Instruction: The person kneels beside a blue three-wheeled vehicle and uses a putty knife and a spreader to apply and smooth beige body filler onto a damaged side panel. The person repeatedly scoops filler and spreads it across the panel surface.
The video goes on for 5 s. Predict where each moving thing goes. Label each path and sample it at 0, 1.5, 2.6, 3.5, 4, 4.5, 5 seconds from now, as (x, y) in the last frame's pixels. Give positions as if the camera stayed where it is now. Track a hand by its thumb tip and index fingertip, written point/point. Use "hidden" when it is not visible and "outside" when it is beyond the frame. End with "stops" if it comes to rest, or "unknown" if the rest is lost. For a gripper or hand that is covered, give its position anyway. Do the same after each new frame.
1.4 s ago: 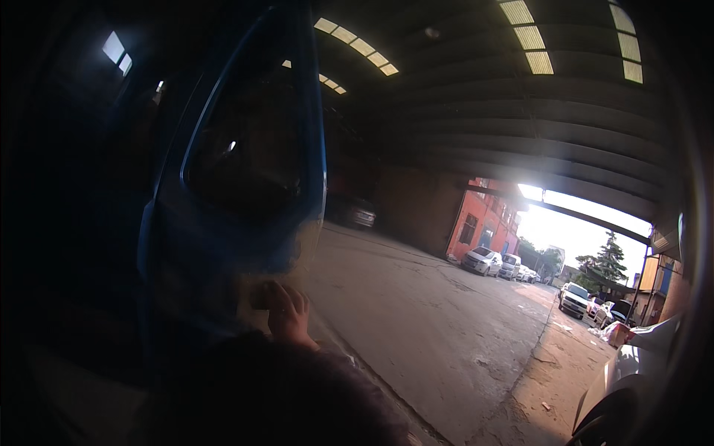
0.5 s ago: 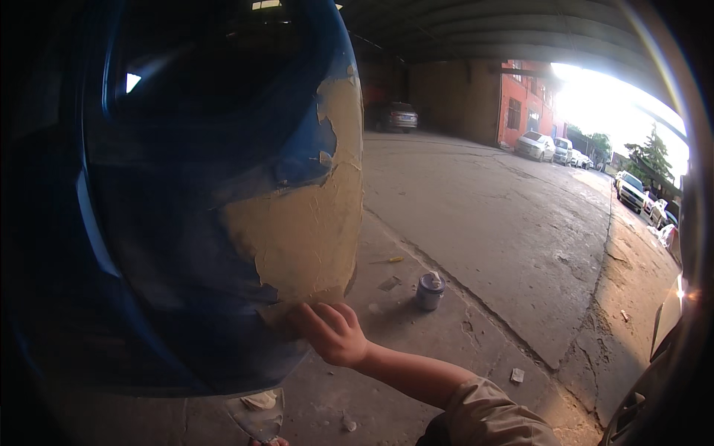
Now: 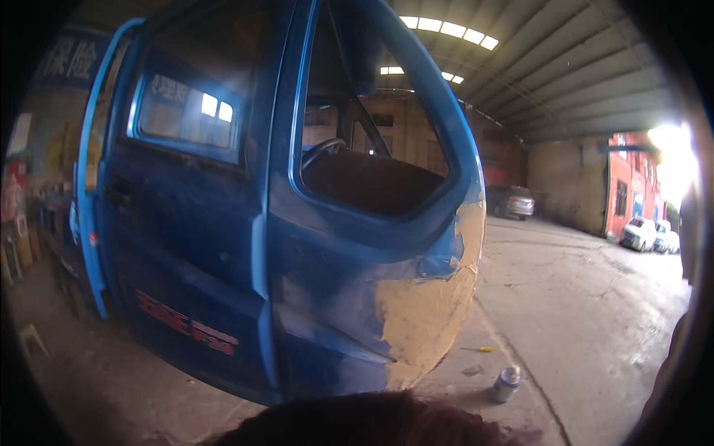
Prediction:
flat rectangular filler spreader: hidden (459, 387) (467, 388) (449, 390) (434, 367) (430, 364) (437, 400)
left hand: outside/(384, 441) outside outside outside outside outside outside
right hand: (393, 437)/(392, 412) (472, 402)/(462, 381) (470, 394)/(475, 379) (461, 398)/(454, 385) (445, 385)/(436, 366) (443, 384)/(432, 365) (435, 415)/(435, 408)

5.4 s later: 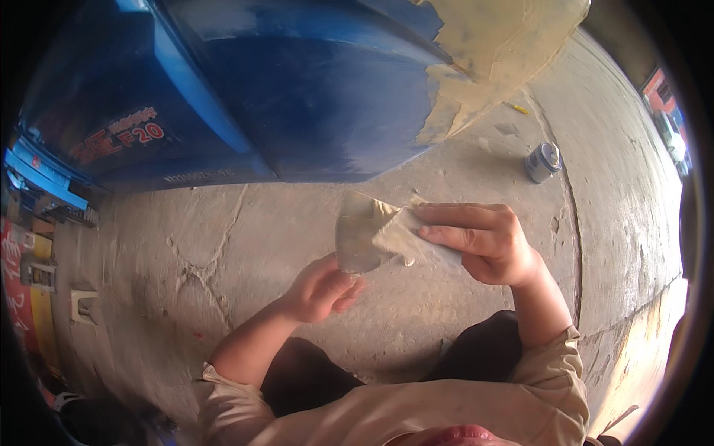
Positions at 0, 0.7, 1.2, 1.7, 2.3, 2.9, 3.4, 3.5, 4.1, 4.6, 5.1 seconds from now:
putty knife with yellow handle: (363, 236) (357, 233) (352, 230) (335, 187) (303, 204) (307, 212) (368, 234) (370, 237) (333, 222) stops
flat rectangular filler spreader: (417, 235) (463, 117) (408, 167) (374, 221) (474, 126) (414, 160) (456, 172) (461, 193) (482, 144) (443, 137) (398, 188)
left hand: (349, 279)/(361, 278) (343, 278)/(354, 276) (339, 273)/(351, 275) (342, 256)/(355, 252) (301, 247)/(316, 249) (306, 256)/(322, 258) (342, 276)/(357, 273) (347, 278)/(360, 275) (322, 264)/(336, 267) (326, 266)/(340, 274) (328, 264)/(341, 274)
right hand: (450, 245)/(424, 231) (480, 145)/(467, 114) (431, 185)/(411, 165) (410, 252)/(383, 218) (484, 156)/(473, 125) (423, 181)/(406, 159) (450, 204)/(448, 190) (448, 222)/(444, 208) (490, 170)/(481, 141) (452, 159)/(441, 132) (424, 201)/(405, 181)

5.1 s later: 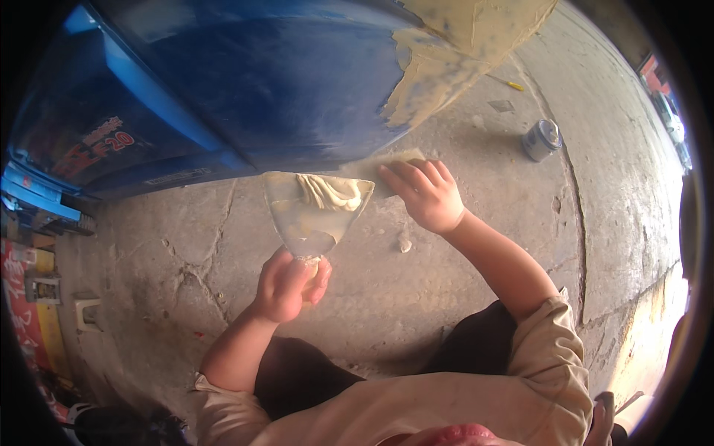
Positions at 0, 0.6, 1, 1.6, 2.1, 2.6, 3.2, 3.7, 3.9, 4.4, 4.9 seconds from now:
putty knife with yellow handle: (315, 215) (341, 231) (340, 207) (326, 210) (321, 182) (363, 219) (326, 203) (331, 192) (335, 194) (343, 203) (313, 155)
flat rectangular filler spreader: (382, 173) (404, 227) (414, 196) (425, 75) (415, 155) (444, 239) (472, 84) (407, 132) (395, 146) (406, 183) (353, 195)
left hand: (306, 261)/(322, 270) (317, 274)/(331, 275) (319, 246)/(331, 248) (309, 250)/(324, 249) (297, 240)/(320, 236) (335, 259)/(348, 259) (307, 241)/(320, 245) (313, 231)/(328, 233) (315, 232)/(329, 232) (317, 239)/(333, 241) (327, 226)/(339, 217)
right hand: (412, 186)/(388, 165) (420, 233)/(392, 213) (434, 208)/(428, 199) (447, 113)/(418, 74) (424, 174)/(395, 153) (439, 231)/(420, 213) (496, 119)/(476, 81) (423, 150)/(402, 125) (413, 164)/(391, 142) (413, 214)/(409, 208) (395, 215)/(365, 185)

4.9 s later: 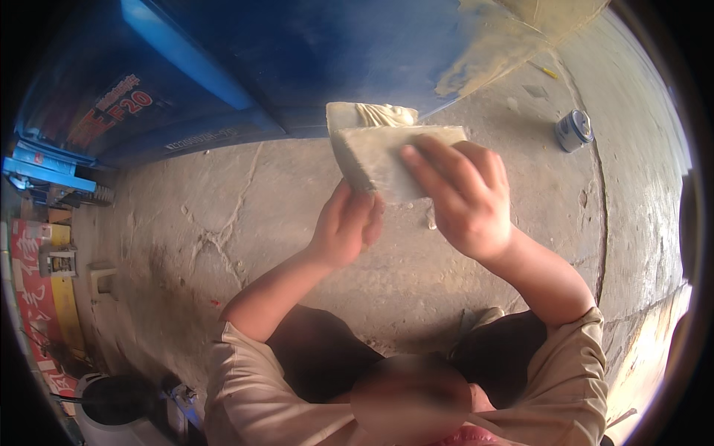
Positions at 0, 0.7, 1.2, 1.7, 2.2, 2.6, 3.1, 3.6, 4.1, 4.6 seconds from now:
putty knife with yellow handle: (351, 117) (310, 142) (317, 143) (344, 152) (344, 155) (336, 157) (335, 168) (341, 167) (359, 154) (284, 136)
flat rectangular filler spreader: (397, 161) (500, 61) (431, 121) (498, 64) (433, 99) (498, 112) (466, 84) (423, 139) (451, 150) (423, 166)
left hand: (364, 194)/(376, 185) (289, 185)/(328, 208) (298, 192)/(334, 202) (325, 195)/(349, 199) (324, 197)/(350, 197) (319, 197)/(346, 208) (317, 208)/(342, 222) (325, 210)/(347, 212) (346, 201)/(364, 204) (285, 180)/(313, 189)
right hand: (440, 186)/(413, 150) (514, 97)/(498, 59) (448, 140)/(429, 118) (519, 108)/(504, 67) (449, 120)/(430, 94) (509, 130)/(497, 101) (478, 107)/(465, 78) (449, 156)/(429, 131) (480, 166)/(464, 136) (464, 175)/(443, 151)

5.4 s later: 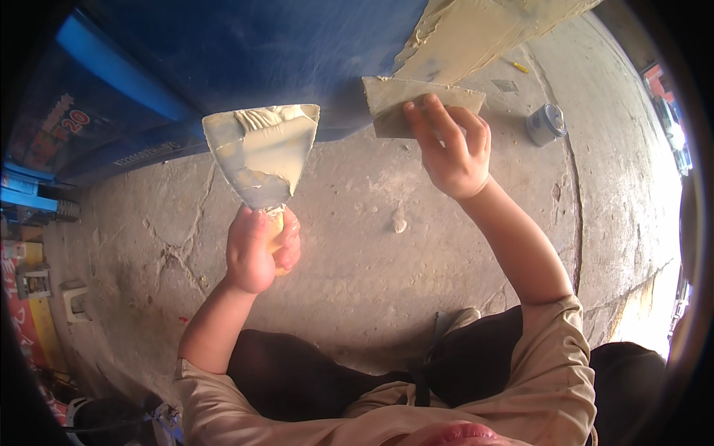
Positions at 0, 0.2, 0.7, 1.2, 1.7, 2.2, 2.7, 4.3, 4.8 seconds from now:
putty knife with yellow handle: (264, 158) (267, 159) (271, 158) (268, 159) (267, 163) (340, 188) (298, 174) (299, 182) (301, 185)
flat rectangular filler spreader: (419, 107) (402, 123) (464, 22) (406, 86) (370, 157) (456, 144) (514, 58) (456, 46) (419, 83)
left hand: (254, 210)/(283, 229) (255, 212)/(284, 229) (262, 207)/(290, 218) (255, 211)/(284, 221) (259, 216)/(289, 227) (309, 240)/(325, 245) (275, 231)/(298, 244) (272, 239)/(299, 254) (273, 247)/(304, 251)
right hand: (432, 128)/(411, 104) (419, 147)/(399, 124) (484, 67)/(467, 24) (415, 112)/(398, 86) (405, 170)/(378, 146) (438, 188)/(429, 162) (535, 102)/(527, 57) (490, 113)/(466, 46) (472, 122)/(435, 63)

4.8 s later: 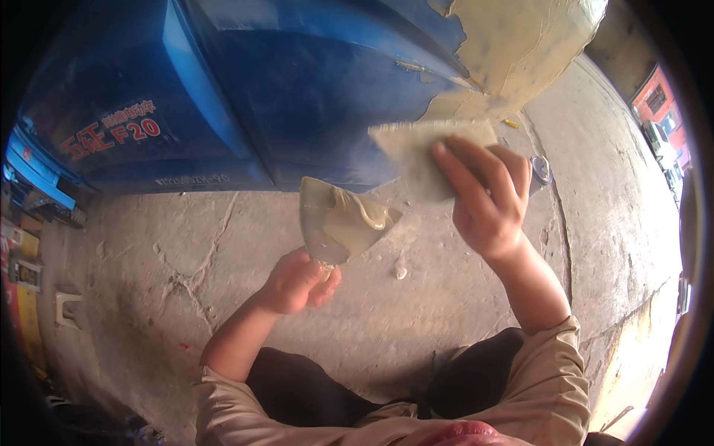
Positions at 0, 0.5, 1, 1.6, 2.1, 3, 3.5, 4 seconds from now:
putty knife with yellow handle: (340, 223) (343, 218) (424, 286) (357, 236) (331, 215) (350, 242) (374, 241) (391, 288)
flat rectangular filler spreader: (431, 156) (475, 170) (428, 202) (420, 222) (438, 132) (443, 249) (527, 184) (581, 151)
left hand: (319, 267)/(335, 275) (316, 264)/(336, 282) (379, 305)/(384, 321) (324, 279)/(343, 304) (300, 264)/(330, 279) (319, 280)/(343, 286) (347, 277)/(351, 303) (402, 361)/(392, 363)
right hand: (463, 181)/(442, 146) (477, 211)/(465, 195) (411, 223)/(398, 243) (434, 215)/(415, 230) (456, 177)/(441, 132) (452, 268)/(435, 244) (524, 204)/(530, 181) (591, 167)/(589, 146)

